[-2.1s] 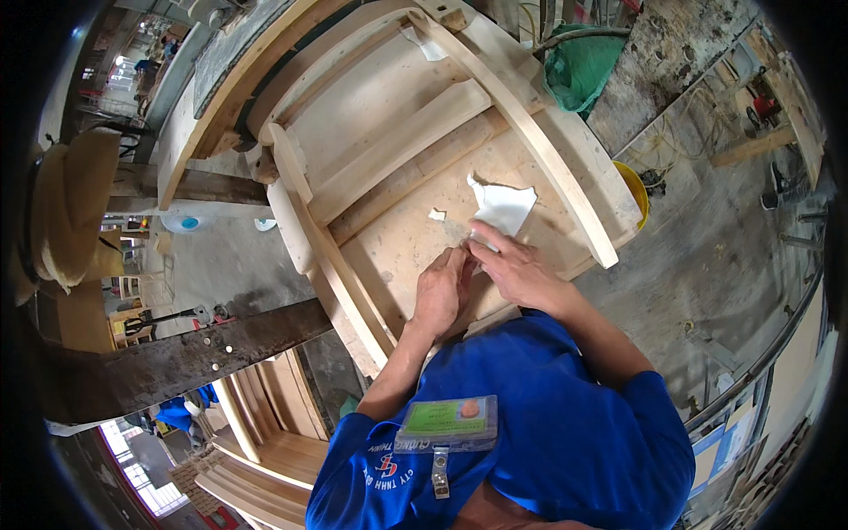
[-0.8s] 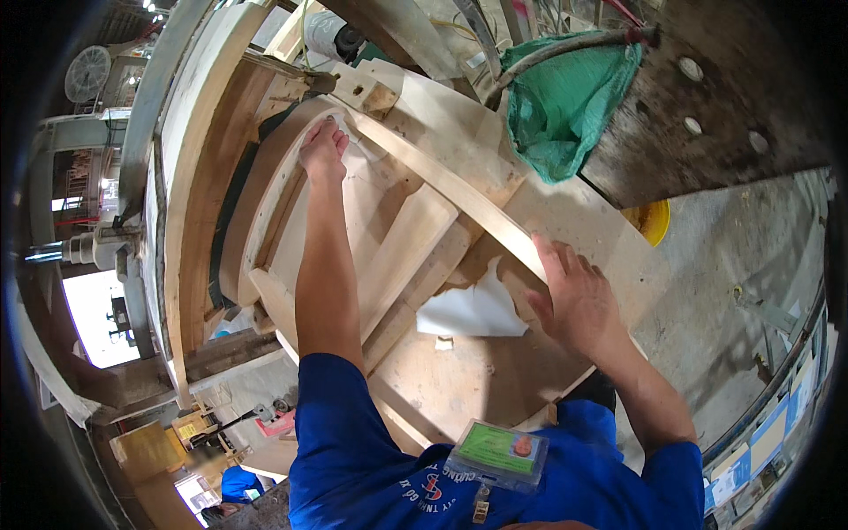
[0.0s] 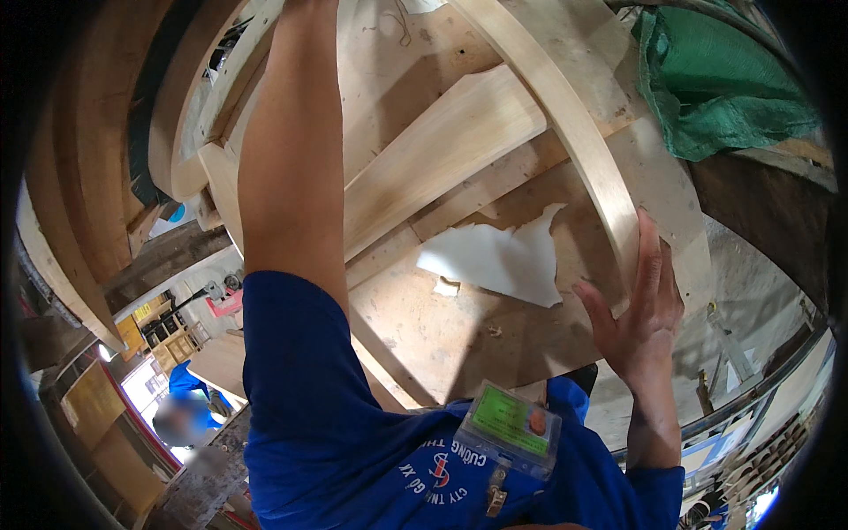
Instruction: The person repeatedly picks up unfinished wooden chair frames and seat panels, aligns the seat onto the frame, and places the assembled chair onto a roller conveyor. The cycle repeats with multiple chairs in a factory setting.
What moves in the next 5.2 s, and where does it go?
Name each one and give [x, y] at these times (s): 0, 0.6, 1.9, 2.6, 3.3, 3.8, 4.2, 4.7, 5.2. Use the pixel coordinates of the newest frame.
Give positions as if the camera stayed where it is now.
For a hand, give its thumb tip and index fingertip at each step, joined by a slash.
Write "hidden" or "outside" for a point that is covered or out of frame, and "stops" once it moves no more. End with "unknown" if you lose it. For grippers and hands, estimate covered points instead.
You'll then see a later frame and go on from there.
assembled wooden chair back with curved panel: [431, 159] [431, 159] [431, 159] [381, 161] [378, 207] [418, 324] [427, 252] [486, 343] [581, 399]
left hand: outside outside [711, 22]/outside [343, 353]/[356, 344] [340, 385]/[350, 368] [362, 462]/[370, 440] [341, 371]/[374, 366] [386, 435]/[412, 414] [447, 461]/[460, 428]
right hand: [586, 287]/[646, 210] [586, 282]/[646, 211] [589, 272]/[639, 204] [599, 229]/[639, 163] [619, 273]/[631, 241] [658, 429]/[659, 385] [617, 294]/[625, 285] [630, 397]/[646, 364] [663, 458]/[680, 436]

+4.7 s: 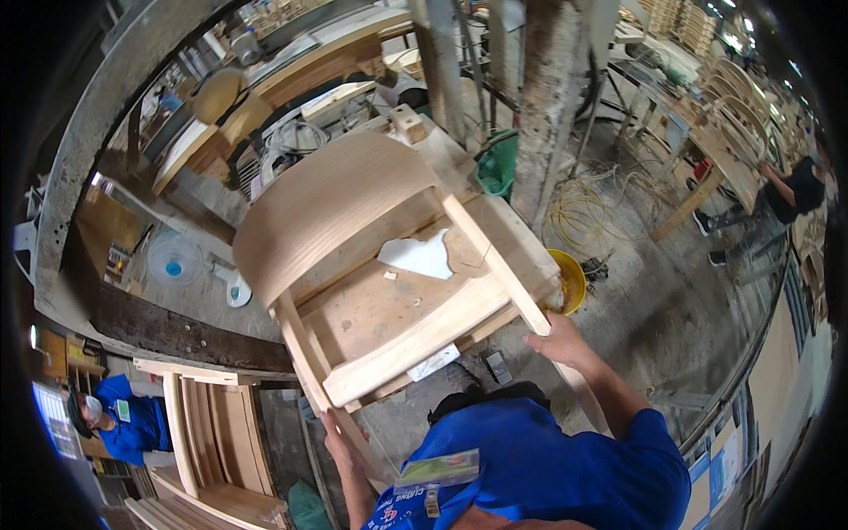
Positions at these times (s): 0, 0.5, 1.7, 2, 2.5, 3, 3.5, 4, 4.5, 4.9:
assembled wooden chair back with curved panel: [413, 334] [531, 407] [772, 261] [746, 241] [741, 255] [742, 326] [775, 365] [776, 372] [770, 373] [780, 370]
left hand: [321, 414]/[347, 415] [376, 450]/[391, 437] [729, 230]/[720, 218] [695, 221]/[685, 224] [694, 215]/[688, 216] [717, 267]/[709, 265] [771, 319]/[762, 314] [774, 329]/[770, 320] [752, 310]/[745, 302] [684, 325]/[671, 326]
right hand: [526, 340]/[533, 324] [614, 425]/[621, 404] [766, 363]/[767, 362] [762, 326]/[764, 324] [741, 335]/[743, 337] [714, 392]/[713, 396] [747, 414]/[746, 417] [748, 420]/[746, 422] [752, 416]/[753, 426] [749, 373]/[755, 372]

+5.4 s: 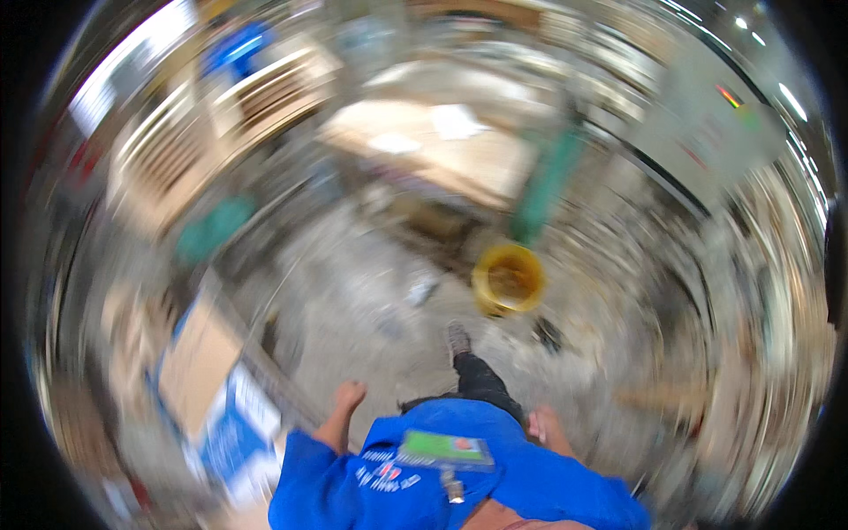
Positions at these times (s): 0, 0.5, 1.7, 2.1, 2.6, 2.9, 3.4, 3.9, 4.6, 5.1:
H-shaped wooden chair frame: [265, 77] [265, 77] [265, 77] [265, 77] [265, 77] [267, 79] [270, 87] [270, 72] [320, 105] [382, 167]
left hand: [366, 382]/[361, 386] [355, 365]/[355, 376] [268, 281]/[269, 285] [270, 207]/[270, 211] [250, 110]/[238, 110] [245, 123]/[240, 129] [237, 135]/[235, 136] [235, 137]/[233, 138] [253, 150]/[254, 153] [305, 184]/[299, 193]
right hand: [534, 407]/[528, 411] [473, 278]/[476, 282] [357, 259]/[359, 262] [336, 185]/[337, 188] [329, 163]/[330, 166] [322, 94]/[323, 94] [330, 85]/[343, 79] [322, 73]/[331, 62] [375, 123]/[393, 118] [417, 243]/[431, 252]

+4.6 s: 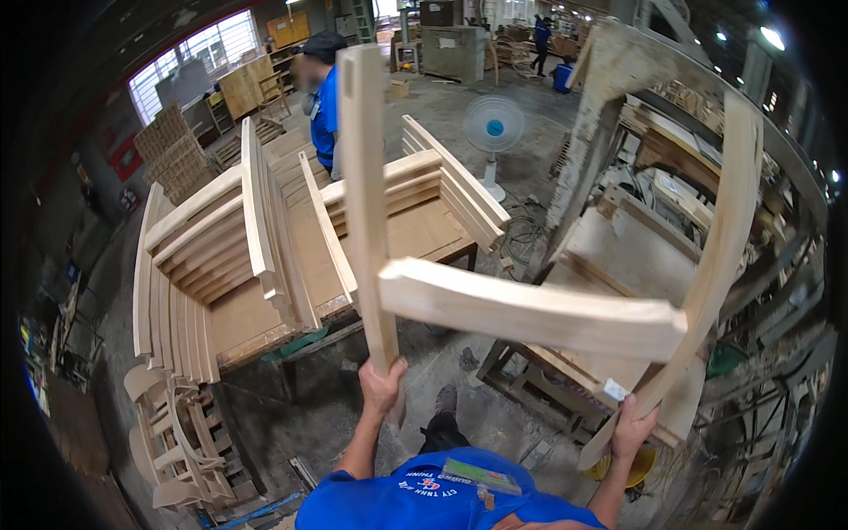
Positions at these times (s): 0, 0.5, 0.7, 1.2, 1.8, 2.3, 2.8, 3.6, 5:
H-shaped wooden chair frame: [530, 311] [593, 415] [619, 377] [615, 378] [635, 381] [626, 378] stops
curved wooden panel: outside outside outside outside outside hidden hidden [669, 517] [674, 287]
left hand: [403, 363]/[399, 361] [485, 421]/[467, 421] [523, 385]/[505, 389] [524, 393]/[513, 387] [608, 434]/[611, 419] outside outside [643, 451]/[653, 439] [614, 246]/[615, 231]
right hand: [631, 397]/[648, 387] [613, 497]/[618, 498] [638, 457]/[641, 460] [617, 476]/[625, 478] outside unknown

